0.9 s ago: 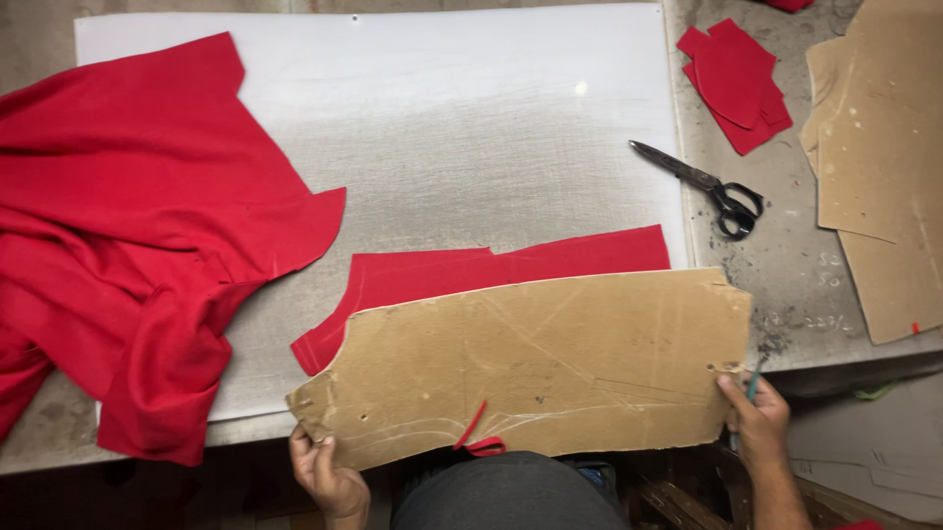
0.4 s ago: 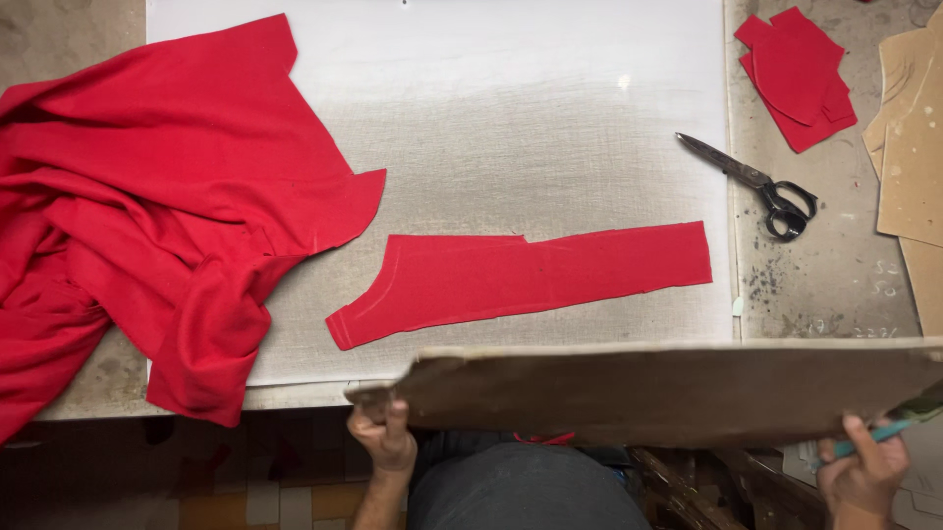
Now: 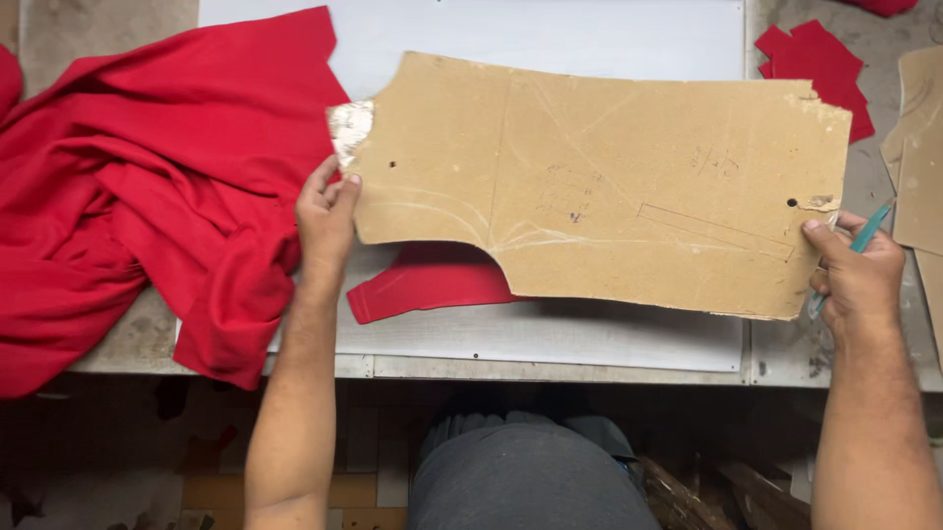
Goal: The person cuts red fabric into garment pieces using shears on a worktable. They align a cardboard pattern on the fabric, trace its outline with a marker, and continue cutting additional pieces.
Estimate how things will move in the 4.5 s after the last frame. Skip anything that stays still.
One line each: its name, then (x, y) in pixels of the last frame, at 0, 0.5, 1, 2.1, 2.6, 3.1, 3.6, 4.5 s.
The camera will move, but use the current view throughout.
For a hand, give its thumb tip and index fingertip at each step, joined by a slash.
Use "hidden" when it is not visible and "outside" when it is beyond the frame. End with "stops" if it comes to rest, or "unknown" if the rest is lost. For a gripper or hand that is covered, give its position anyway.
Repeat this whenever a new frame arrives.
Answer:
large brown cardboard pattern: (597, 184) (591, 186) (746, 204) (610, 303) (594, 327) (569, 338) (545, 335) (551, 325)
teal pen-like cutter: (855, 250) (821, 204) hidden (837, 330) (813, 382) (788, 390) (769, 390) (781, 382)
left hand: (355, 183)/(339, 169) (411, 290)/(394, 288) (397, 295)/(368, 281) (410, 363)/(386, 340) (393, 361)/(377, 332) (397, 358)/(365, 336) (385, 360)/(355, 338) (380, 344)/(354, 324)
right hand: (809, 233)/(820, 221) (780, 204)/(797, 166) (907, 211)/(932, 160) (775, 315)/(770, 279) (756, 356)/(758, 325) (753, 379)/(760, 356) (739, 380)/(755, 355) (747, 363)/(759, 345)

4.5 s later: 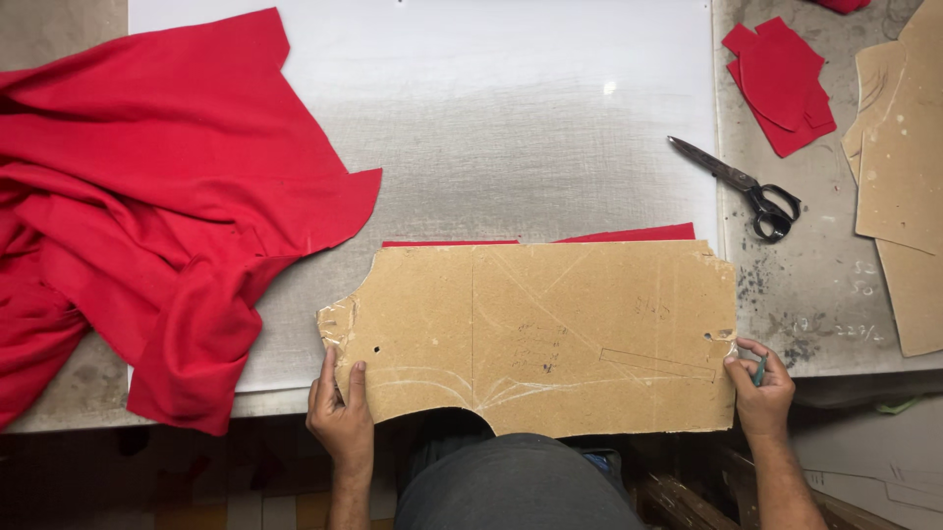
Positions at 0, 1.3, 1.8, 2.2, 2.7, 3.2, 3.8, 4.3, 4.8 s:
teal pen-like cutter: (759, 372) (755, 364) (578, 278) (547, 253) (424, 247) (558, 247) (718, 249) (662, 227) (751, 234)
tapered red fabric strip: hidden hidden hidden hidden hidden (642, 232) (642, 232) (628, 236) (767, 203)
left hand: (360, 367)/(330, 349) (360, 375)/(327, 357) (473, 328)/(426, 278) (485, 326)/(429, 276) (489, 323)/(407, 265) (478, 326)/(398, 269) (451, 340)/(372, 282) (458, 271)/(426, 241) (415, 241)/(403, 241)
right hand: (727, 356)/(736, 337) (729, 356)/(742, 340) (584, 288)/(578, 266) (541, 254)/(531, 239) (408, 252)/(404, 243) (535, 253)/(519, 244) (713, 249)/(695, 240) (652, 242)/(656, 209) (716, 249)/(711, 243)

